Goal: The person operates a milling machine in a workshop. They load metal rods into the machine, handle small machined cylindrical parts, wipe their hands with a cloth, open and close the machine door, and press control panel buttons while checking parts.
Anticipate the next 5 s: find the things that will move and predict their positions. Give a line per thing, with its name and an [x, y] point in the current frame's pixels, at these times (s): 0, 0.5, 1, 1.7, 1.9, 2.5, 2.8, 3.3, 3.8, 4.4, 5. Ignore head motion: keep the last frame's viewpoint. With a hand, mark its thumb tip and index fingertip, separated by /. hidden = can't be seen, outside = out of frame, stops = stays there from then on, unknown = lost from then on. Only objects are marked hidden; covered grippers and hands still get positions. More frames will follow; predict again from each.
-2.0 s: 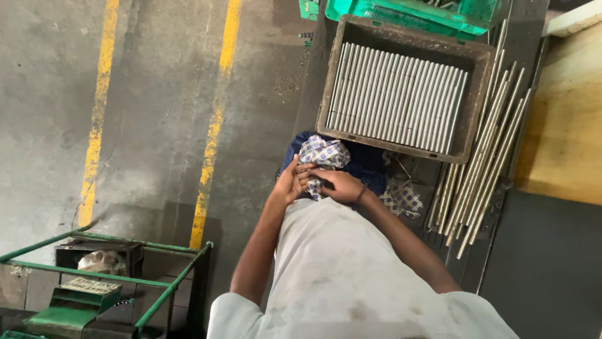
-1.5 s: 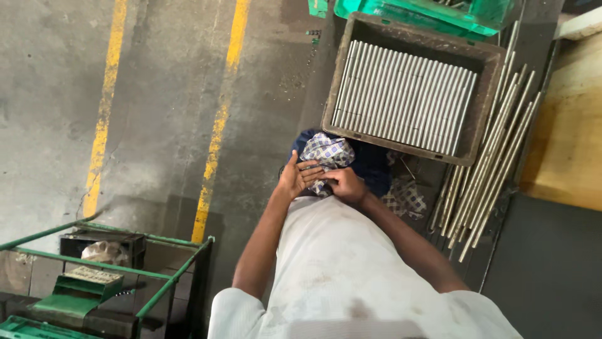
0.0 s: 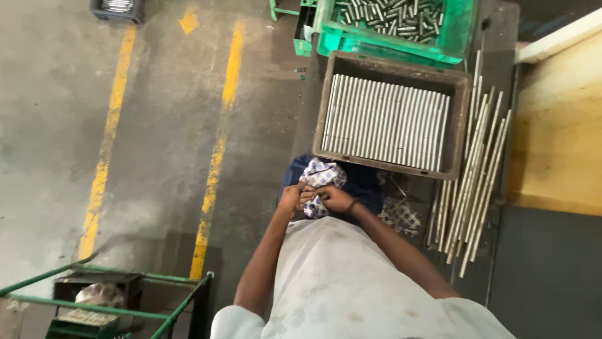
white and purple patterned cloth: [322, 177] [319, 177] [321, 177] [318, 175] [317, 176] [313, 170] [312, 173] [322, 189] stops
left hand: [308, 172]/[319, 185] [306, 173]/[316, 185] [307, 173]/[316, 185] [305, 173]/[314, 179] [280, 187]/[283, 190] [252, 284]/[255, 293] [223, 287]/[216, 295] [252, 260]/[252, 263] [272, 286]/[267, 280] [319, 257]/[331, 255] [301, 259]/[295, 249]
right hand: [314, 202]/[301, 197] [313, 201]/[298, 199] [313, 200]/[300, 196] [308, 195]/[300, 188] [309, 190]/[306, 185] [307, 174]/[308, 169] [324, 173]/[324, 166] [379, 281]/[386, 277] outside outside outside

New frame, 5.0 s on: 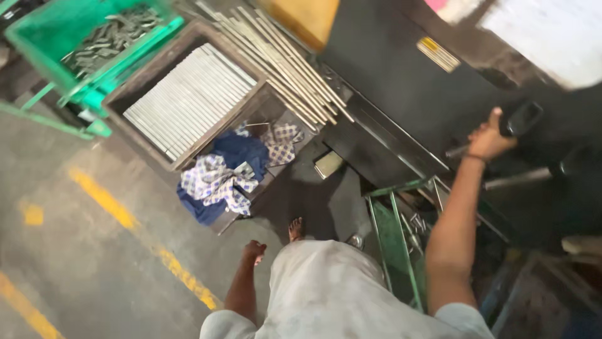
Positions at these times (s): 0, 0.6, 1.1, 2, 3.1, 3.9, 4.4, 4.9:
left hand: [276, 238]/[267, 238] [312, 232]/[307, 235] [293, 270]/[284, 276] [298, 296]/[286, 271] [323, 309]/[315, 270] [320, 304]/[314, 262] [298, 224]/[303, 215] [429, 144]/[431, 139]
right hand: [499, 98]/[496, 118] [476, 112]/[478, 121] [472, 104]/[479, 115] [471, 104]/[480, 111] [471, 108]/[478, 119] [471, 111]/[476, 122] [465, 119]/[461, 129] [467, 124]/[477, 126]

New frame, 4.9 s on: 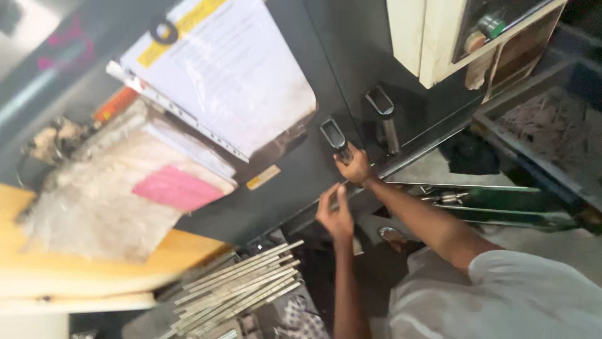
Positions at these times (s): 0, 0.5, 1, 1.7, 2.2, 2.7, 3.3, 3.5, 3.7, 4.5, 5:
left hand: [339, 191]/[336, 188] [354, 137]/[352, 144] [359, 139]/[356, 145] [400, 330]/[397, 334] outside outside outside outside [397, 338]/outside outside/[409, 337] outside/[409, 338]
right hand: [331, 154]/[336, 145] [337, 157]/[339, 150] [342, 160]/[345, 152] [336, 150]/[339, 142] [328, 139]/[339, 120] [330, 140]/[342, 120] [330, 143]/[341, 126] [331, 143]/[346, 124] [330, 144]/[340, 130] [332, 146]/[339, 134] [335, 146]/[341, 137]

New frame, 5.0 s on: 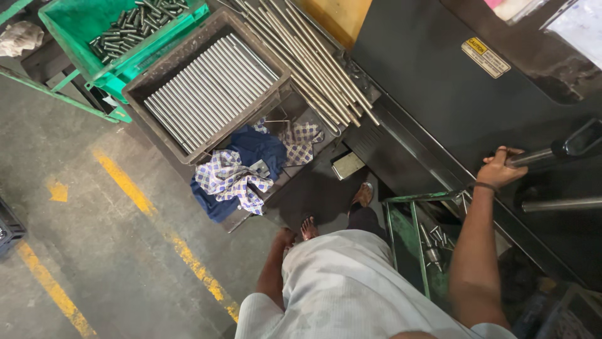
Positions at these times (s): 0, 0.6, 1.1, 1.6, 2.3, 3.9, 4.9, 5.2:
dark sliding machine door with handle: [499, 75] [499, 75] [499, 75] [499, 75] [499, 75] [525, 57] outside outside
left hand: [300, 245]/[303, 236] [305, 241]/[306, 236] [305, 238]/[306, 241] [299, 243]/[299, 239] [304, 234]/[299, 236] [456, 178]/[456, 169] [412, 79]/[404, 81] [393, 38]/[387, 34]
right hand: [508, 137]/[522, 142] [507, 138]/[522, 145] [509, 135]/[528, 141] [508, 134]/[532, 142] [510, 135]/[530, 144] [512, 139]/[509, 143] [553, 76]/[538, 82] outside

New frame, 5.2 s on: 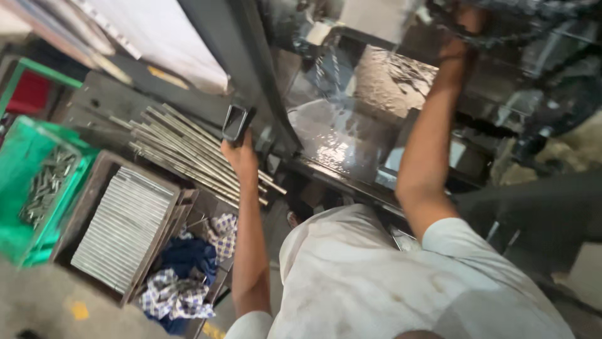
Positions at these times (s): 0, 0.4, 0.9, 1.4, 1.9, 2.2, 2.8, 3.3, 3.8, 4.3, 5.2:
dark sliding machine door with handle: [188, 61] [171, 63] [171, 63] [171, 63] [171, 63] [171, 63] [171, 53] [183, 95] [197, 113] stops
small metal cylinder blank: hidden hidden [321, 169] [345, 182] [353, 78] [321, 21] hidden hidden hidden hidden hidden
small hollow machined metal cylinder: hidden hidden [407, 96] [360, 179] [215, 118] [219, 99] [221, 102] [234, 98] [293, 159] [283, 215] [258, 302]
left hand: [247, 124]/[241, 121] [266, 152]/[232, 150] [324, 173]/[323, 168] [352, 187]/[352, 177] [221, 112]/[222, 112] [227, 99]/[217, 96] [225, 101]/[217, 99] [239, 100]/[229, 98] [297, 163]/[288, 157] [293, 216]/[286, 214] [265, 297]/[259, 301]
right hand: outside outside [399, 83]/[398, 80] [350, 178]/[355, 175] [349, 84]/[353, 64] [338, 47]/[323, 21] [333, 47]/[320, 29] [347, 122]/[353, 120] [396, 248]/[411, 247] outside [461, 271]/[485, 282]

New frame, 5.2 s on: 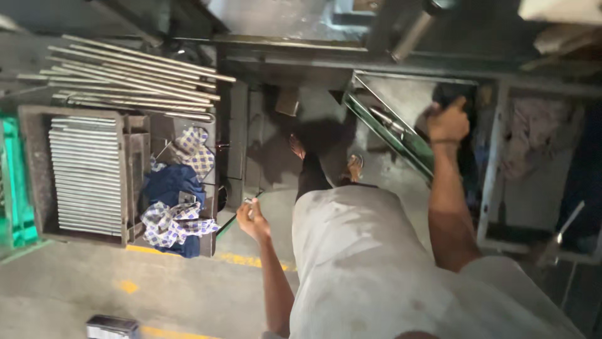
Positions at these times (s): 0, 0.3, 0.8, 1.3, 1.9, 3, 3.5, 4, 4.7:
dark sliding machine door with handle: [94, 11] [94, 11] outside outside outside outside outside outside outside
small hollow machined metal cylinder: [249, 202] [251, 161] [150, 0] [164, 2] [143, 0] [143, 4] [150, 10] [207, 5] [376, 55]
small dark hand tool: [436, 106] [450, 101] [383, 91] [321, 82] outside hidden hidden hidden hidden
left hand: [254, 195]/[251, 201] [256, 160]/[252, 159] [162, 11]/[148, 5] outside [136, 1]/outside [134, 3]/outside [145, 10]/outside [207, 12]/outside [371, 57]/[373, 44]
right hand: [435, 100]/[461, 101] [444, 92]/[452, 100] [441, 75]/[467, 77] [315, 90]/[322, 91] outside unknown

